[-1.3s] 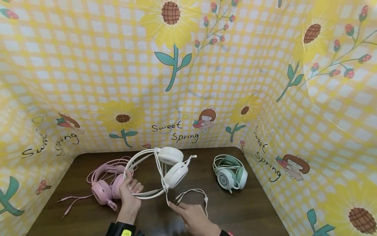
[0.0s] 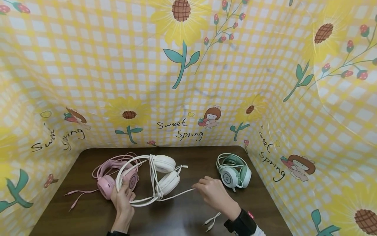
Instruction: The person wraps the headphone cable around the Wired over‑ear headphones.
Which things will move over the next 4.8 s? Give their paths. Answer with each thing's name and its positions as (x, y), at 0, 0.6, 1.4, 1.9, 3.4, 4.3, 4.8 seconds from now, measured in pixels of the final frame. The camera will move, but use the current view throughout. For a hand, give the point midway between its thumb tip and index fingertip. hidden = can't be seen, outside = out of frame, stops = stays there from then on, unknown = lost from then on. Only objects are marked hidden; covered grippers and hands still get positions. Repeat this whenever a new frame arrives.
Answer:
white over-ear headphones: (151, 179) (153, 181) (158, 188) (169, 198) (174, 199) (178, 186) (173, 187)
left hand: (120, 180) (121, 181) (131, 183) (141, 188) (142, 188) (149, 185) (167, 190)
right hand: (189, 187) (190, 176) (199, 170) (185, 170) (180, 174) (176, 172) (178, 171)

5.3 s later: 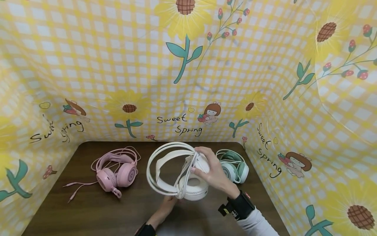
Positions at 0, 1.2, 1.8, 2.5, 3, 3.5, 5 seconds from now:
white over-ear headphones: (180, 172) (185, 176) (185, 177) (182, 176) (181, 176) (184, 176) (186, 180)
left hand: (173, 193) (176, 182) (175, 179) (173, 177) stops
right hand: (188, 159) (191, 166) (190, 167) (187, 166) (186, 167) (190, 168) (177, 187)

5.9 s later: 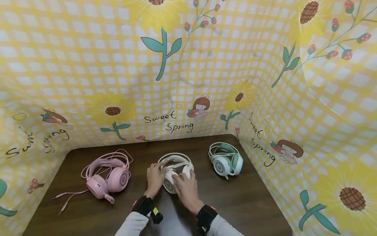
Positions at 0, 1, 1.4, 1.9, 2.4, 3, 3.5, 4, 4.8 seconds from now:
white over-ear headphones: (176, 172) (166, 161) stops
pink over-ear headphones: (108, 176) (107, 173) (108, 173) (120, 169) (137, 166) (152, 164) (162, 172) (165, 179) (166, 184)
left hand: (160, 166) (111, 177) (112, 179) (126, 177) (137, 180) (142, 179) (125, 170) (135, 172) (147, 179)
right hand: (167, 178) (163, 180) (162, 187) (144, 185) (138, 172) (156, 166) (173, 166) (180, 168) (178, 170)

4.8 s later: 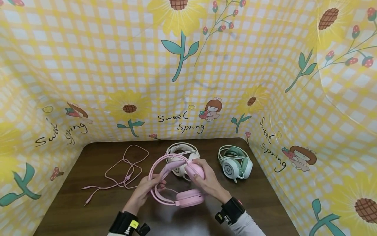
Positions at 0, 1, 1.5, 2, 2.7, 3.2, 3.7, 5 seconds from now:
pink over-ear headphones: (177, 181) (166, 171) (165, 176) (160, 180) (158, 180) (167, 183) (171, 186) (170, 180)
left hand: (158, 175) (136, 167) (132, 168) (126, 170) (127, 173) (140, 171) (144, 172) (137, 166)
right hand: (189, 168) (202, 163) (174, 185) (178, 183) (181, 179) (177, 176) (176, 170) (188, 155)

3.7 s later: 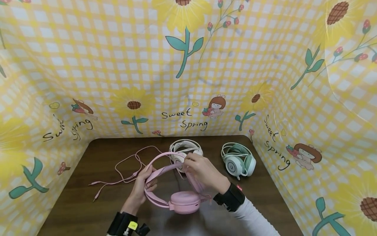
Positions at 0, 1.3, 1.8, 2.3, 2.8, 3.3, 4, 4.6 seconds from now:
pink over-ear headphones: (174, 182) (173, 177) (178, 169) (177, 151) (171, 151) (163, 156) (157, 162) (159, 169)
left hand: (148, 168) (141, 163) (144, 155) (142, 148) (136, 149) (130, 155) (125, 161) (126, 165)
right hand: (180, 166) (191, 152) unknown

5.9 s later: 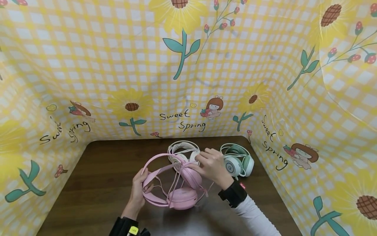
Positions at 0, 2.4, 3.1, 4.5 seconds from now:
pink over-ear headphones: (172, 182) (175, 152) (161, 152) (150, 166)
left hand: (144, 171) (139, 152) (127, 153) (117, 165)

